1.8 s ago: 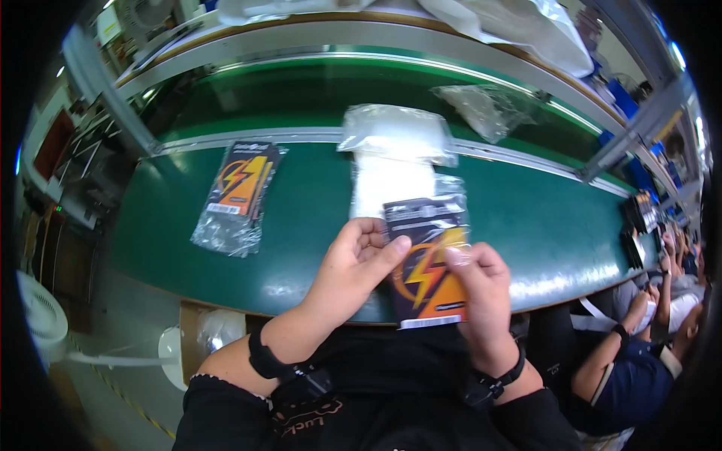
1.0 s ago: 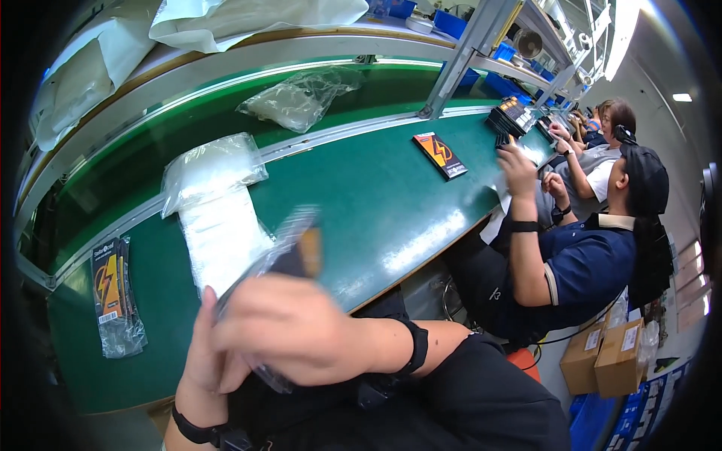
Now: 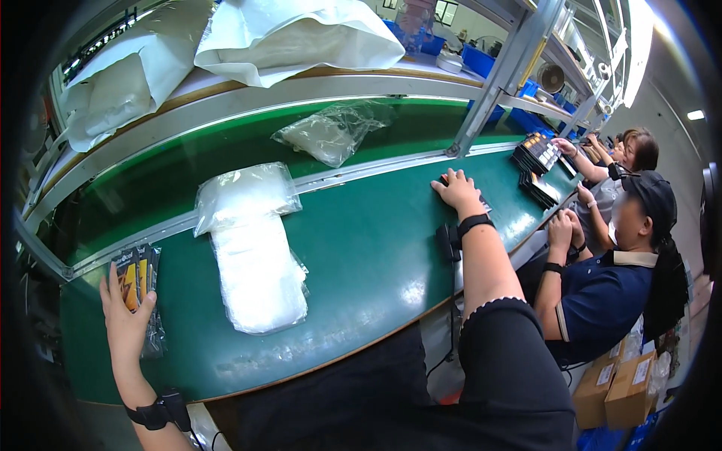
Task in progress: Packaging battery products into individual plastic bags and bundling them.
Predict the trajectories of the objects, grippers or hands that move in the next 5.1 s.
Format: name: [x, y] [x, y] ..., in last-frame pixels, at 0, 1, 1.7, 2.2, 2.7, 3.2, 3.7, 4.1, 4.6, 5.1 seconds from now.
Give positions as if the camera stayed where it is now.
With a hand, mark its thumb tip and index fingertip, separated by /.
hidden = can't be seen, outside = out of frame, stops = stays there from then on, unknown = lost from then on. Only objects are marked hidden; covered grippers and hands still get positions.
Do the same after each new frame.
black and orange battery box: [472, 198] [409, 246] [377, 264] [380, 250] [352, 260] [330, 351] [309, 363] [307, 364] [309, 323] [283, 288]
clear plastic bag: hidden hidden hidden hidden hidden [249, 290] [253, 289] [253, 292] [284, 286] [279, 278]
left hand: [142, 295]/[111, 263] [229, 317]/[223, 283] [247, 322]/[243, 297] [254, 336]/[253, 318] [250, 319]/[253, 310] [246, 316]/[246, 310] [259, 323]/[257, 316] [247, 317]/[253, 309] [288, 338]/[282, 305] [301, 329]/[311, 302]
right hand: [435, 184]/[453, 165] [408, 238]/[411, 229] [363, 260]/[363, 231] [369, 247]/[383, 214] [356, 279]/[365, 234] [343, 329]/[313, 312] [320, 339]/[300, 323] [320, 341]/[299, 322] [327, 302]/[331, 304] [323, 325]/[321, 260]

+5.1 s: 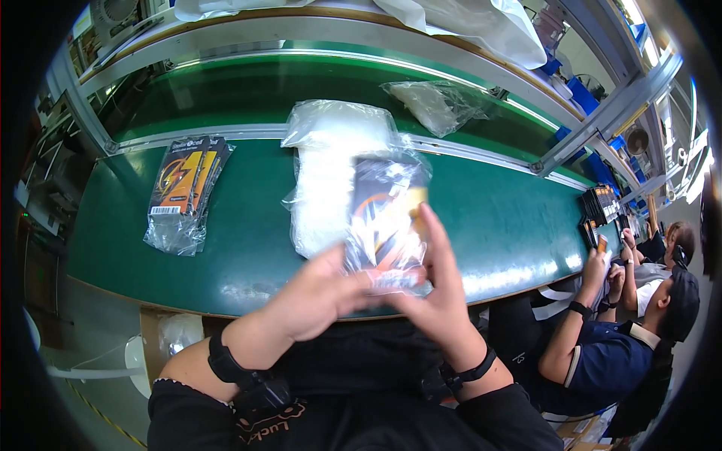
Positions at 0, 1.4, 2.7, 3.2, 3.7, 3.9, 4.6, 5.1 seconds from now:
black and orange battery box: [387, 223] [193, 172] [179, 165] stops
black and orange battery box: hidden [544, 200] [452, 229] [450, 233] [360, 274] [368, 273] [367, 256] [334, 233]
clear plastic bag: [387, 212] [189, 187] [175, 182] stops
clear plastic bag: hidden hidden [337, 212] [338, 208] [339, 194] [338, 195] [351, 211] [308, 186]
left hand: [378, 273]/[391, 251] [224, 167]/[184, 112] [310, 238]/[324, 231] [314, 224]/[319, 216] [320, 231]/[327, 217] [310, 223]/[314, 215] [323, 241]/[332, 230] [296, 201]/[309, 185]
right hand: [395, 278]/[422, 213] [439, 174]/[422, 157] [443, 241]/[462, 203] [446, 247]/[455, 221] [371, 248]/[349, 220] [373, 251]/[352, 230] [373, 230]/[369, 224] [335, 277]/[347, 226]

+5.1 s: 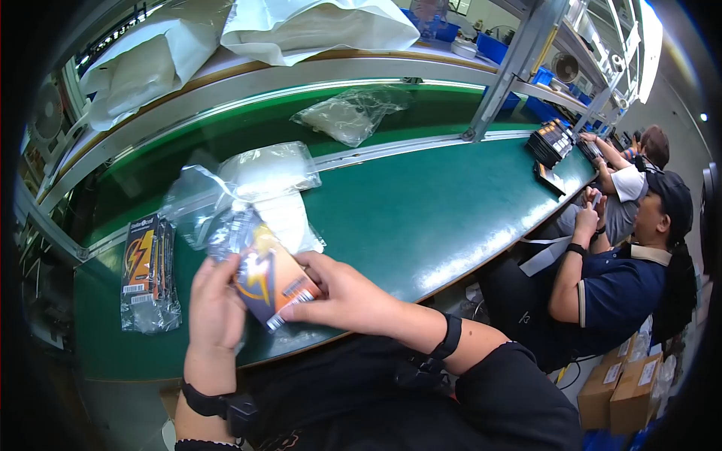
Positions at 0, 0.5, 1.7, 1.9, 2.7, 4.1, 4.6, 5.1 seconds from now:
black and orange battery box: [269, 276] [314, 273] [136, 259] [133, 255] stops
black and orange battery box: hidden hidden [498, 175] [498, 175] [497, 176] [438, 180] [428, 202] [395, 270]
clear plastic bag: [239, 242] [314, 295] [140, 275] [137, 269] stops
left hand: [231, 260]/[239, 242] [269, 274]/[317, 272] [165, 312]/[120, 251] [158, 312]/[128, 258] [222, 289]/[210, 266] [389, 234]/[388, 213] [409, 234]/[415, 195] [372, 321]/[380, 298]
right hand: [285, 313]/[284, 264] [312, 320]/[285, 316] [374, 189]/[366, 189] [383, 176]/[376, 178] [474, 181]/[493, 163] [413, 228]/[433, 192] [418, 243]/[425, 209] [399, 318]/[399, 303]

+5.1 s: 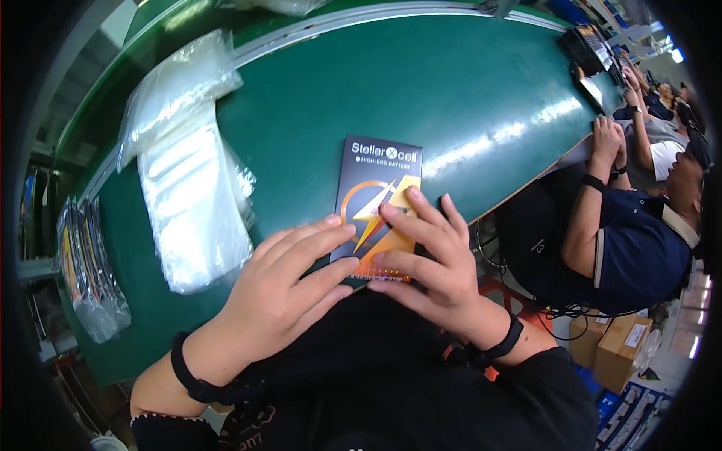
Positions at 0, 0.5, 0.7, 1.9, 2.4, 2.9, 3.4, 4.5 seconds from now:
black and orange battery box: [376, 212] [369, 219] [365, 222] [366, 222] [357, 280] [464, 169] [385, 127] [260, 351]
left hand: [341, 296]/[350, 266] [340, 286]/[336, 276] [343, 279]/[349, 248] [339, 265]/[344, 213] [371, 334]/[360, 271] [247, 280]/[267, 248] [184, 292]/[177, 278] [179, 265]/[173, 257]
right hand: [382, 284]/[381, 267] [374, 278]/[378, 259] [380, 265]/[376, 253] [380, 277]/[360, 244] [391, 303]/[363, 287] [476, 217]/[472, 169] [411, 103]/[431, 88] [247, 332]/[218, 275]

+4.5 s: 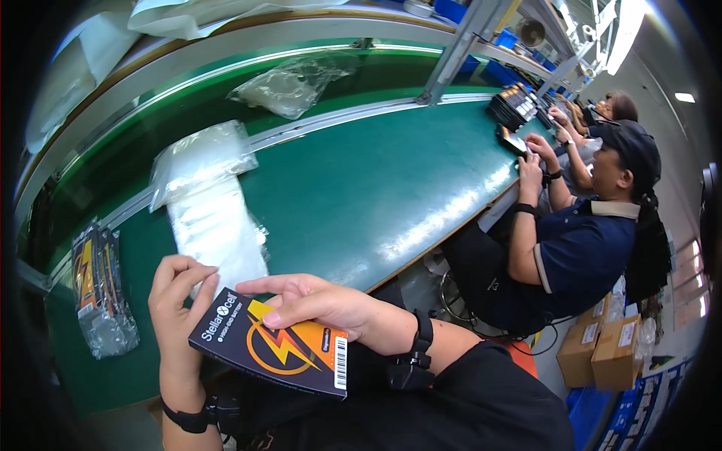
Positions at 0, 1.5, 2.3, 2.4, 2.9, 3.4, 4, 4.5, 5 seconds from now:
black and orange battery box: [276, 342] [275, 272] [116, 234] [41, 258] [85, 268] stops
clear plastic bag: [218, 248] [251, 232] [118, 268] [43, 274] [93, 286] stops
left hand: [210, 279]/[207, 273] [240, 245]/[243, 218] [155, 298]/[157, 259] [74, 274]/[41, 237] [50, 302]/[43, 301] [112, 339]/[103, 335] [104, 338]/[96, 333] [108, 338]/[96, 330] [94, 338]/[86, 329]
right hand: [273, 315]/[241, 291] [296, 260]/[287, 235] [265, 393]/[215, 360] [272, 365]/[234, 330] [364, 216]/[365, 191] [395, 202]/[403, 182] [382, 209]/[393, 187] unknown

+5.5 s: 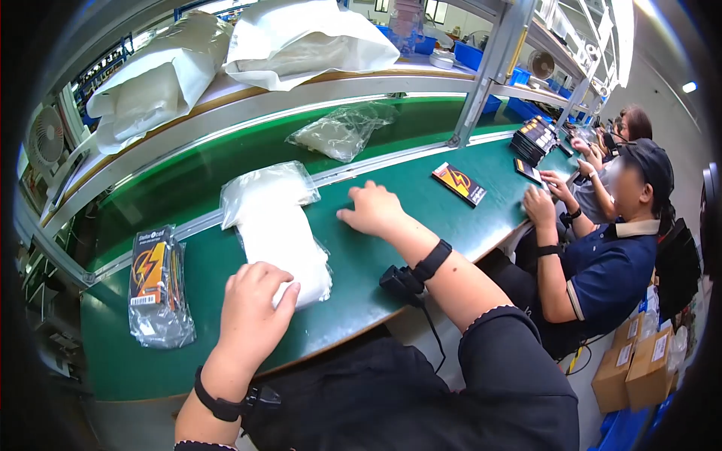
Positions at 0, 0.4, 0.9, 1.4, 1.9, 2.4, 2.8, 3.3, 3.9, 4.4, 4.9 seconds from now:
black and orange battery box: [459, 184] [459, 188] [432, 170] [399, 191] [360, 254] [307, 296] [314, 292] [312, 276] [285, 262] [306, 198] [253, 229]
clear plastic bag: hidden [285, 258] [285, 258] [288, 261] [288, 260] [283, 243] [282, 240] [287, 237] [266, 213] [328, 216] [253, 254]
left hand: [291, 291]/[286, 284] [293, 286]/[287, 284] [280, 288]/[277, 276] [289, 293]/[284, 286] [278, 272]/[282, 263] [274, 275]/[274, 271] [257, 265]/[260, 259] [252, 272]/[257, 254] [262, 257]/[270, 239] [298, 288]/[313, 263] [233, 286]/[233, 242]
right hand: [347, 212]/[360, 196] [433, 170]/[443, 173] [421, 171]/[438, 168] [384, 184]/[411, 171] [365, 233]/[336, 231] [298, 270]/[288, 266] [306, 267]/[293, 265] [306, 254]/[306, 249] [290, 258]/[293, 259] [354, 233]/[338, 210] [286, 303]/[252, 281]

